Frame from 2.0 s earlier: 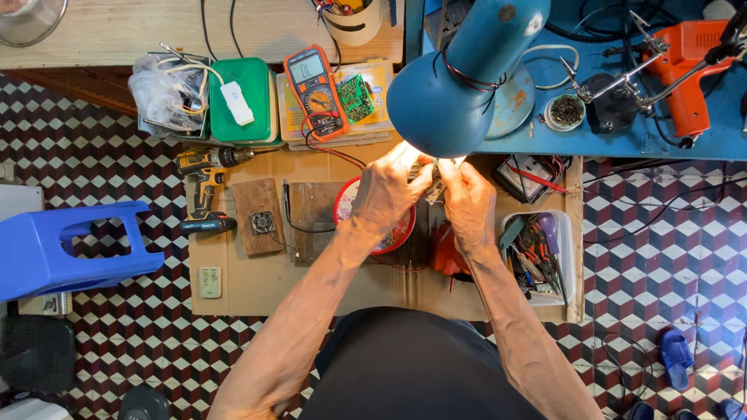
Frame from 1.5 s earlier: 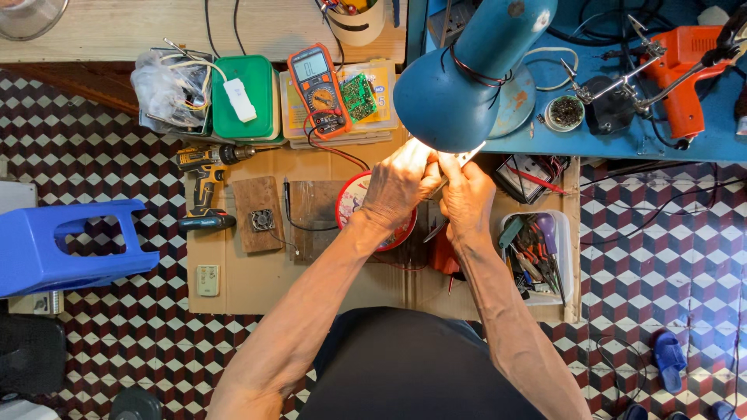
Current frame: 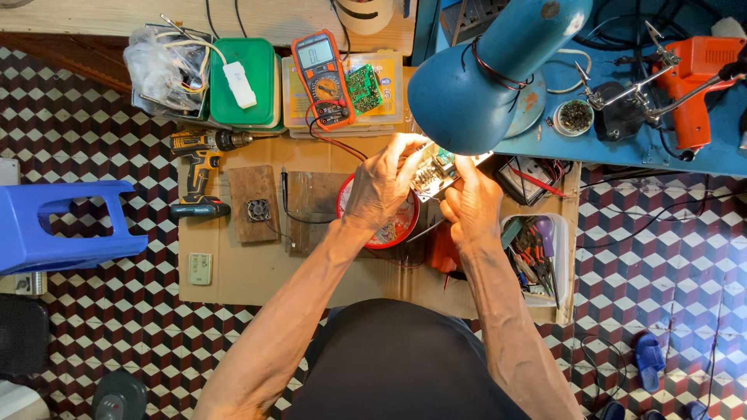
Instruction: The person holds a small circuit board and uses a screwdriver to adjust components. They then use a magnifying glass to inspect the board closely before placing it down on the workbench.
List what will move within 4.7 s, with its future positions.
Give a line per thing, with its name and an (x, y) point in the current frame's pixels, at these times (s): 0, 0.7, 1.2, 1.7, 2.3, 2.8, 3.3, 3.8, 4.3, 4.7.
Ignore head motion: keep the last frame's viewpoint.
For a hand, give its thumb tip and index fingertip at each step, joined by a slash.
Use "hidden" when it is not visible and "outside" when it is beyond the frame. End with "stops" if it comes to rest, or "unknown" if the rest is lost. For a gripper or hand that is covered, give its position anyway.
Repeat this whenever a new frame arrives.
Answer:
small white circuit board: (439, 173) (438, 178) (442, 177) (426, 175) (423, 173) (418, 171) (417, 168) stops
short white wire: (425, 231) (437, 231) (428, 232) (420, 231) (420, 233) (416, 231) (414, 229) (410, 227) (414, 223) (415, 219)
left hand: (422, 155)/(422, 143) (432, 165)/(435, 148) (432, 162)/(429, 156) (433, 171)/(427, 161) (435, 170)/(426, 154) (433, 169)/(422, 156) (429, 167)/(423, 156) (425, 163)/(416, 158) (427, 163)/(422, 155) (424, 158)/(420, 150)
right hand: (463, 152)/(465, 179) (457, 154)/(452, 171) (461, 155)/(460, 177) (456, 158)/(451, 171) (453, 158)/(448, 178) (449, 158)/(443, 175) (449, 157)/(439, 167) (445, 156)/(435, 169) (441, 164)/(435, 168) (441, 161)/(437, 164)

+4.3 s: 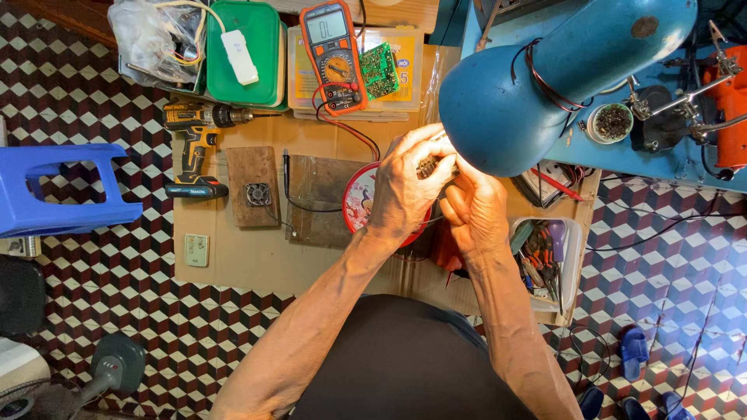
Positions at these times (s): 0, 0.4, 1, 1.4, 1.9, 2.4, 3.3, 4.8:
small white circuit board: (435, 162) (435, 161) (438, 162) (447, 163) (446, 161) (435, 157) (441, 159) (403, 187)
short white wire: (431, 220) (433, 217) (431, 218) (430, 219) (431, 226) (432, 232) (447, 220) hidden
left hand: (452, 158)/(448, 149) (450, 154)/(447, 144) (449, 155)/(447, 144) (445, 157)/(448, 146) (442, 154)/(443, 134) (425, 161)/(416, 133) (437, 152)/(428, 134) (388, 194)/(402, 167)
right hand: (466, 159)/(459, 162) (467, 156)/(461, 158) (466, 155)/(455, 158) (466, 154)/(454, 156) (463, 156)/(452, 159) (462, 147)/(454, 146) (457, 150)/(469, 148) (593, 210)/(565, 217)

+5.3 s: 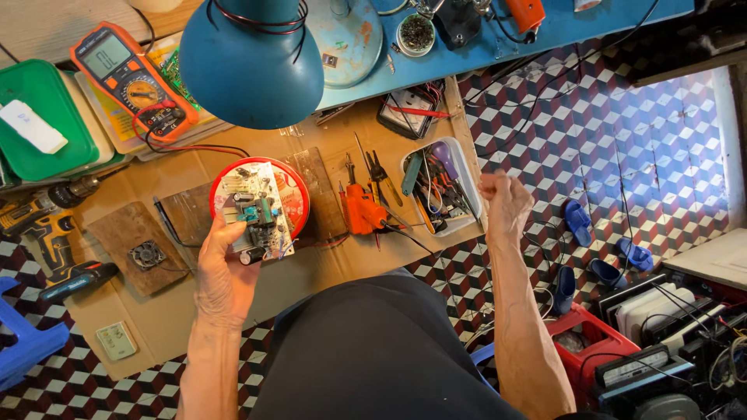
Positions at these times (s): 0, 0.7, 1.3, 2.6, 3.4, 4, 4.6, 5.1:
small white circuit board: (257, 212) (283, 213) (285, 203) (266, 144) (259, 135) (265, 140) (273, 143) (278, 148)
left hand: (237, 224)/(243, 191) (275, 221)/(272, 196) (284, 222)/(266, 178) (292, 169)/(249, 141) (277, 165)/(237, 135) (281, 163)/(251, 131) (286, 161)/(261, 140) (283, 155)/(267, 140)
right hand: (501, 173)/(485, 175) (434, 204)/(434, 204) (399, 208)/(398, 195) (302, 166)/(302, 146) (292, 159)/(295, 145) (301, 160)/(299, 150) (304, 154)/(304, 131) (310, 148)/(308, 135)

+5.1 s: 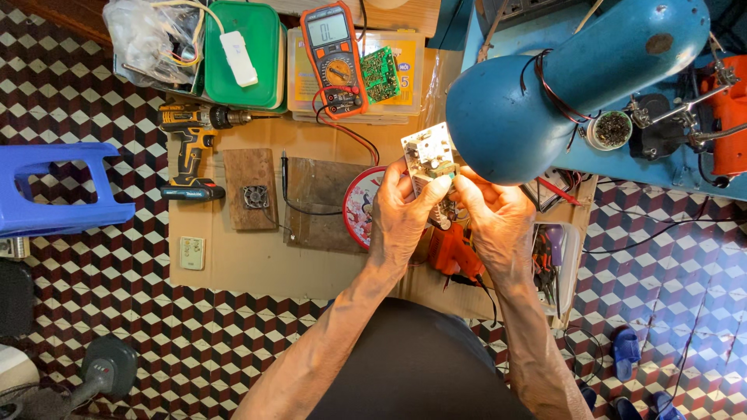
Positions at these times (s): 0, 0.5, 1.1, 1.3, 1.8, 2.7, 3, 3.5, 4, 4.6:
small white circuit board: (434, 169) (432, 171) (429, 183) (434, 195) (440, 208) (424, 188) (423, 186) (416, 184) (408, 193) (404, 200)
left hand: (443, 182)/(426, 157) (440, 186)/(427, 161) (427, 190)/(427, 161) (425, 192)/(436, 169) (428, 193)/(444, 181) (411, 178)/(422, 171) (409, 180)/(418, 168) (404, 188)/(411, 172) (396, 191)/(402, 182) (398, 192)/(394, 181)
right hand: (463, 183)/(464, 169) (460, 184)/(462, 177) (460, 195)/(459, 183) (477, 189)/(470, 183) (476, 190)/(470, 177) (464, 223)/(458, 202) (467, 224)/(461, 209) (460, 223)/(467, 200) (475, 217)/(480, 194) (437, 241)/(438, 221)

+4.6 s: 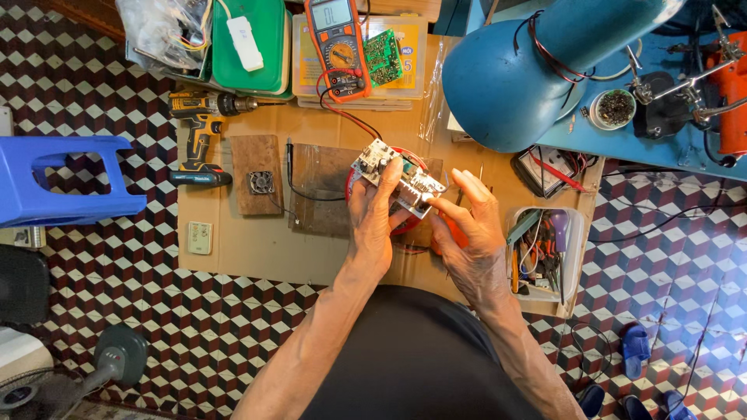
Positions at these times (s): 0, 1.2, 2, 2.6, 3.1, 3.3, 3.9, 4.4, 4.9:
small white circuit board: (399, 178) (443, 172) (438, 163) (440, 160) (465, 164) (470, 167) (469, 172) (451, 160) (447, 159)
magnifying glass on a black stand with clips: (696, 105) (696, 105) (696, 105) (696, 105) (696, 105) (696, 105) (696, 105) (739, 93) outside
left hand: (392, 168)/(390, 162) (404, 213)/(404, 209) (437, 184)/(424, 141) (439, 168)/(442, 150) (459, 171)/(459, 150) (462, 192)/(439, 136) (451, 189)/(457, 145) (439, 172)/(441, 154) (429, 171)/(441, 167)
right hand: (432, 219)/(432, 198) (475, 168)/(458, 154) (477, 162)/(457, 152) (462, 161)/(465, 140) (489, 168)/(492, 143) (507, 184)/(494, 144) (708, 159)/outside outside outside

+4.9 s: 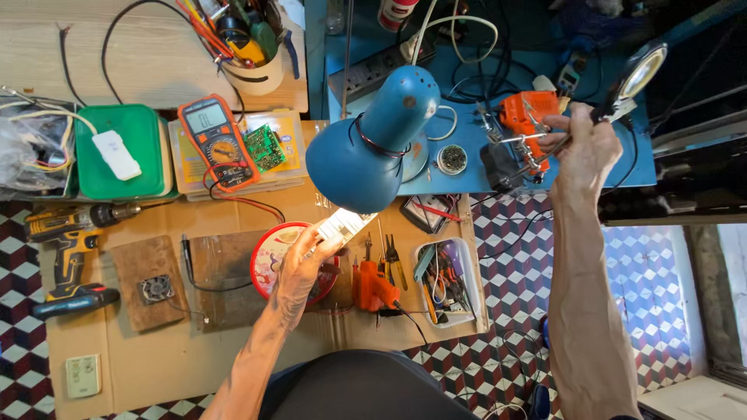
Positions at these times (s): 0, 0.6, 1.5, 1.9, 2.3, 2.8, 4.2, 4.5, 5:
small white circuit board: (343, 228) (347, 219) (359, 212) (351, 213) (346, 211) (344, 208) (352, 214) stops
magnifying glass on a black stand with clips: (570, 131) (479, 259) (366, 259) stops
left hand: (329, 243)/(341, 235) (331, 241)/(336, 221) (341, 234)/(342, 219) (335, 231)/(338, 214) (329, 227)/(331, 210) (327, 229)/(328, 211) (307, 259)/(334, 212) (310, 233)/(335, 211) (310, 227)/(337, 213)
right hand: (577, 104)/(568, 108) (481, 244)/(470, 262) (361, 270)/(359, 242) (362, 271)/(357, 249) (359, 271)/(355, 244) (357, 270)/(351, 245) (362, 269)/(363, 241) (359, 274)/(358, 244) (360, 272)/(356, 247)

